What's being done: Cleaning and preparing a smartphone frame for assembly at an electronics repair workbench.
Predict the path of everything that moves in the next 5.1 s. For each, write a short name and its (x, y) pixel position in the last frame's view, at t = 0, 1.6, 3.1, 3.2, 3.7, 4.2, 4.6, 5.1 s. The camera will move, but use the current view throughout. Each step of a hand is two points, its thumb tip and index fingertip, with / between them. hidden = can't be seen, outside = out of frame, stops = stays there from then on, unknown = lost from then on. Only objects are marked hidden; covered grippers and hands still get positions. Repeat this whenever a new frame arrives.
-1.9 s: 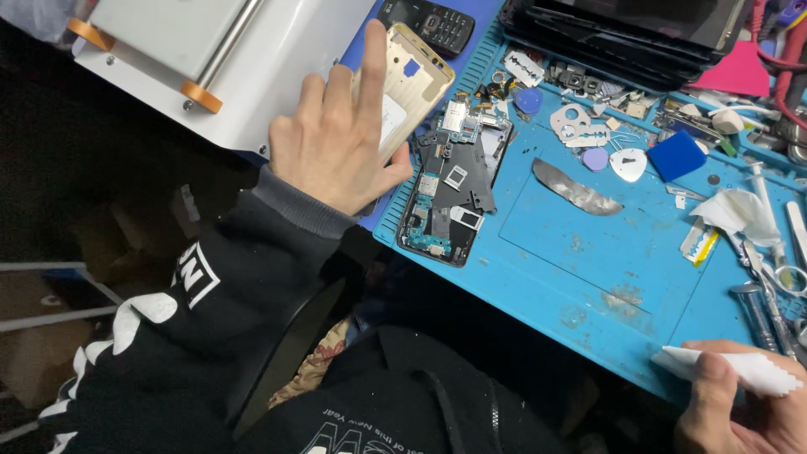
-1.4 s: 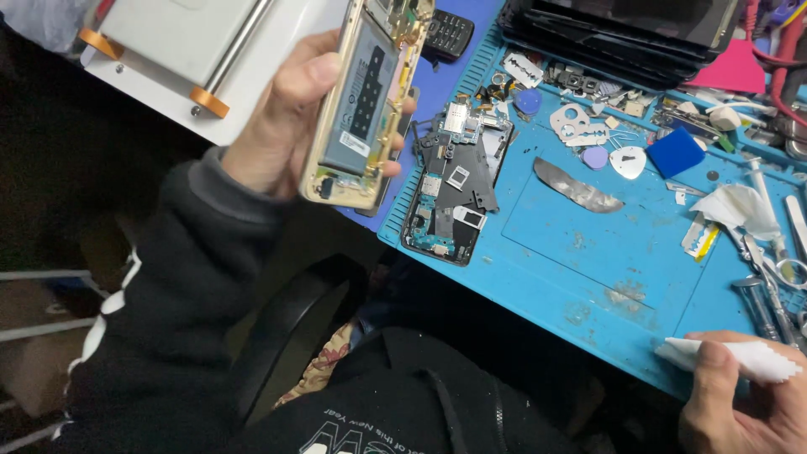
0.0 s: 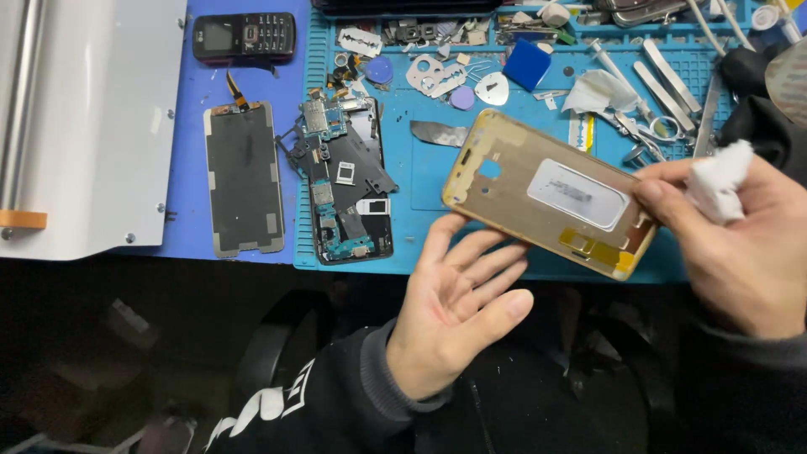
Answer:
gold smartphone frame: (552, 195) (518, 301) (525, 289) (528, 289) (522, 298) (515, 299) (521, 285) (527, 244)
white cleaning cloth: (719, 180) (698, 260) (582, 216) (579, 213) (582, 208) (589, 211) (562, 197) (612, 318)
left hand: (514, 313)/(480, 214) (438, 241)/(565, 196) (477, 258)/(547, 171) (482, 255)/(545, 167) (452, 236)/(521, 155) (430, 225)/(511, 146) (467, 243)/(525, 161) (524, 252)/(481, 152)
right hand: (647, 191)/(657, 177) (666, 311)/(672, 189) (575, 231)/(557, 219) (559, 220)/(558, 215) (557, 233)/(563, 208) (590, 232)/(568, 211) (556, 208)/(555, 200) (583, 334)/(610, 330)

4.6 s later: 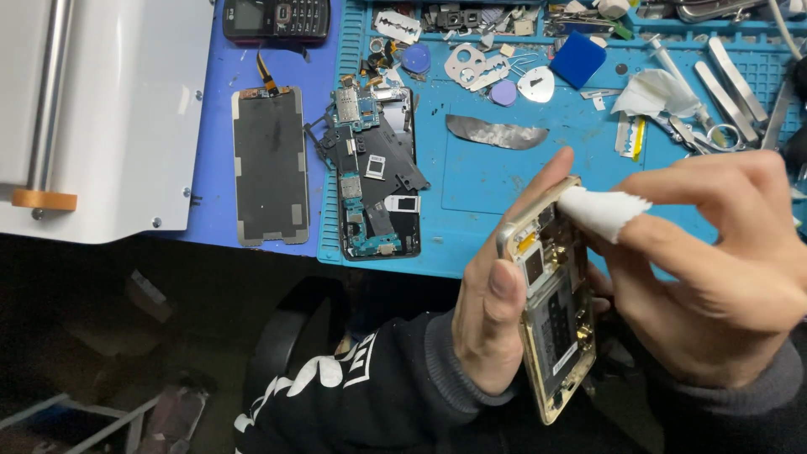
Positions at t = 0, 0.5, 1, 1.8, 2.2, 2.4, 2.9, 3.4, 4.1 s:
gold smartphone frame: (550, 303) (554, 255) (601, 256) (589, 254) (638, 255) (615, 267) (582, 245) (563, 238) (563, 238)
white cleaning cloth: (604, 211) (658, 340) (715, 264) (707, 260) (750, 215) (699, 200) (648, 159) outside (734, 330)
left hand: (505, 269)/(567, 170) (564, 278)/(519, 157) (556, 317)/(519, 182) (544, 316)/(493, 188) (532, 341)/(457, 174) (558, 349)/(560, 180) (555, 279)/(597, 159) (549, 297)/(601, 144) (469, 369)/(483, 356)
right hand: (596, 222)/(596, 214) (611, 356)/(642, 356) (693, 285)/(687, 262) (682, 280)/(680, 260) (745, 244)/(724, 225) (716, 235)/(705, 218) (689, 176)/(695, 157) outside (790, 405)/outside

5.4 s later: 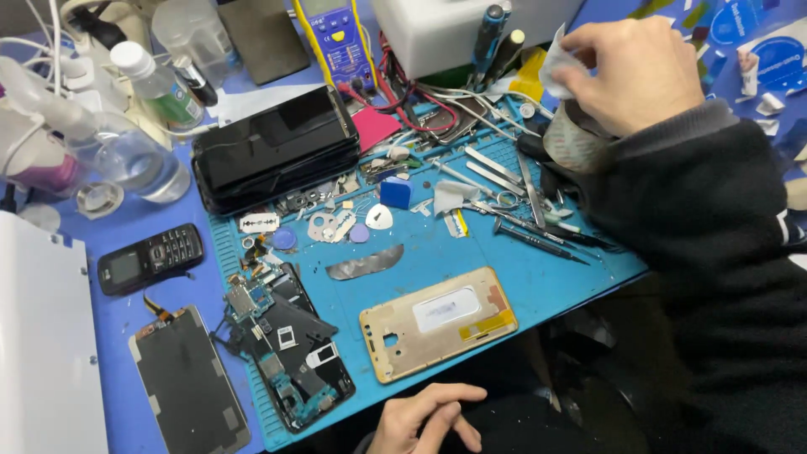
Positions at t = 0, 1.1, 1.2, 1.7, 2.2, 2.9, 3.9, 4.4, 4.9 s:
gold smartphone frame: (438, 324) (438, 324) (438, 324) (438, 324) (438, 324) (438, 324) (438, 324) (438, 324) (474, 328)
white cleaning cloth: (560, 66) (568, 111) (568, 111) (568, 111) (568, 111) hidden hidden hidden hidden
double-ended metal spudger: (545, 233) (545, 233) (545, 233) hidden hidden outside (650, 275) (724, 284) (703, 294)
dark precision screwdriver: (538, 242) (538, 242) (538, 242) (538, 242) (538, 242) (538, 242) (569, 269) (595, 291) (617, 294)
left hand: (454, 408)/(477, 393) (537, 393)/(533, 393) (543, 430)/(545, 411) (469, 441)/outside outside outside/(506, 447) (542, 448)/(542, 440) (531, 392)/(532, 382) (527, 354)/(537, 350)
right hand: (573, 58)/(580, 31) (634, 372)/outside (664, 365)/outside (546, 246)/(554, 243) (618, 225)/(606, 238) outside/(642, 387) (569, 274)/(594, 271) (623, 229)/(613, 204) (611, 304)/(593, 281)

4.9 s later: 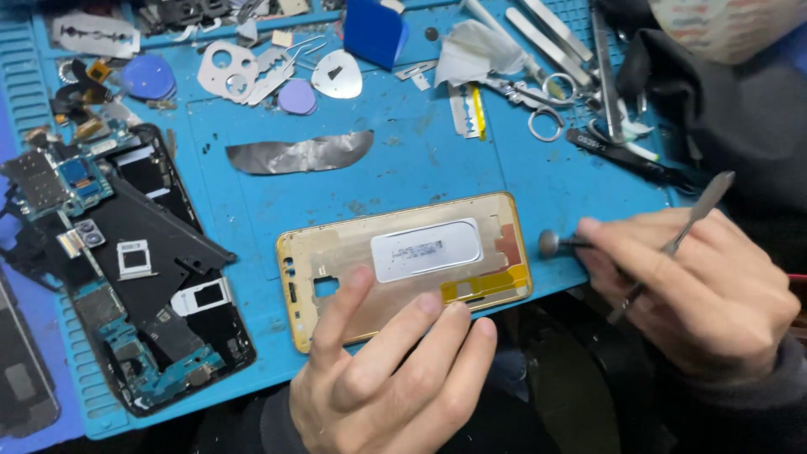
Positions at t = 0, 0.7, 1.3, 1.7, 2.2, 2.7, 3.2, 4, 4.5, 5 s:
double-ended metal spudger: (672, 247) outside (649, 216) (609, 238) (599, 240) (590, 234) (603, 235) (595, 228) (590, 227) (599, 211)
dark precision screwdriver: (605, 246) (646, 125) stops
left hand: (476, 325)/(496, 330) (485, 317)/(506, 314) (486, 280)/(508, 275) (492, 279)/(498, 271) (475, 276)/(492, 272) (483, 275)/(492, 269) (479, 273)/(491, 269) (475, 269)/(489, 266) (474, 274)/(490, 270) (471, 274)/(489, 268)
right hand: (595, 259)/(589, 226) (798, 209)/(777, 86) (583, 213)/(616, 198) (567, 234)/(592, 229) (564, 237)/(585, 231) (554, 236)/(573, 230) (564, 235)/(595, 221) (563, 218)/(594, 216) (548, 219)/(580, 231) (575, 218)/(606, 208)

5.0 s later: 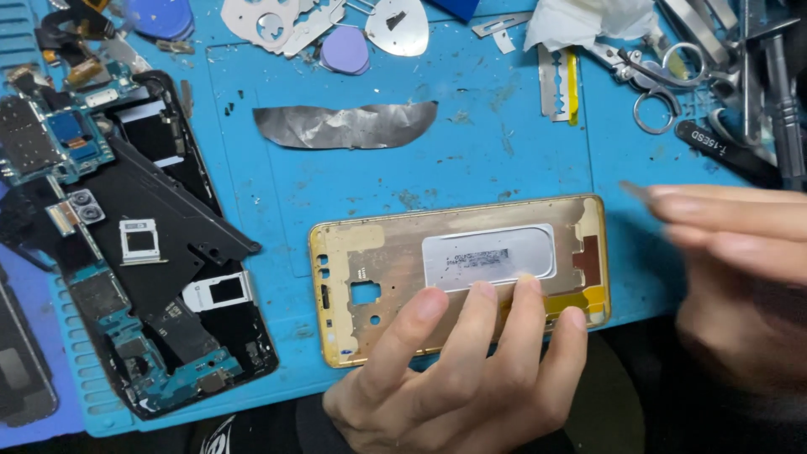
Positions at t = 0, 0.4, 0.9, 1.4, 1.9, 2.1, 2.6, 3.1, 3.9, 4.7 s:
double-ended metal spudger: (738, 246) (720, 266) (715, 264) (715, 264) (715, 264) (702, 267) (706, 266) (707, 264) (701, 263) (693, 263)
right hand: (667, 232)/(732, 235) (640, 233)/(702, 244) (643, 223)/(684, 243) (638, 238)/(696, 241) (636, 231)/(699, 240) (617, 249)/(663, 243) (626, 248)/(671, 248) (631, 244)/(680, 248) (630, 244)/(683, 242) (623, 240)/(661, 255)

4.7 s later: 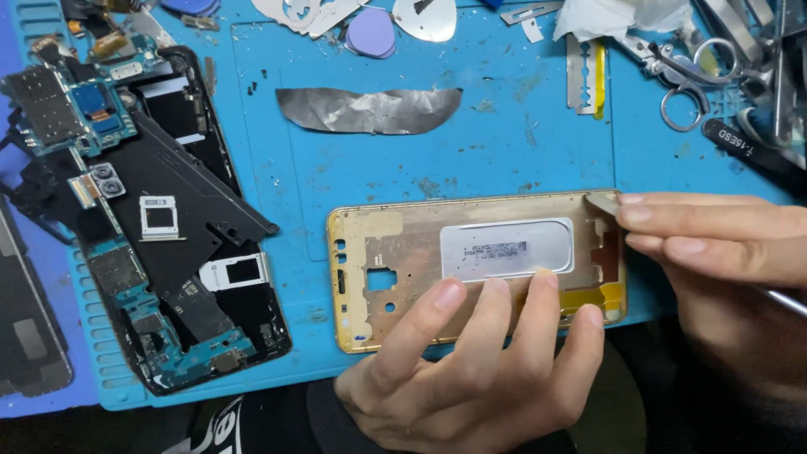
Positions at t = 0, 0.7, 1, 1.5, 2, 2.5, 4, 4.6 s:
double-ended metal spudger: (719, 266) (737, 266) (738, 268) (721, 276) (720, 273) (728, 265) (716, 259) (716, 258)
left hand: (558, 294)/(590, 303) (561, 299)/(592, 306) (567, 305)/(594, 308) (578, 306)/(596, 308) (580, 305)/(598, 307) (570, 294)/(591, 303) (565, 300)/(590, 304) (564, 304)/(587, 304)
right hand: (645, 240)/(685, 257) (665, 258)/(710, 249) (666, 251)/(722, 244) (638, 265)/(673, 255) (640, 263)/(671, 256) (662, 249)/(717, 244) (645, 250)/(698, 245) (647, 244)/(698, 233)

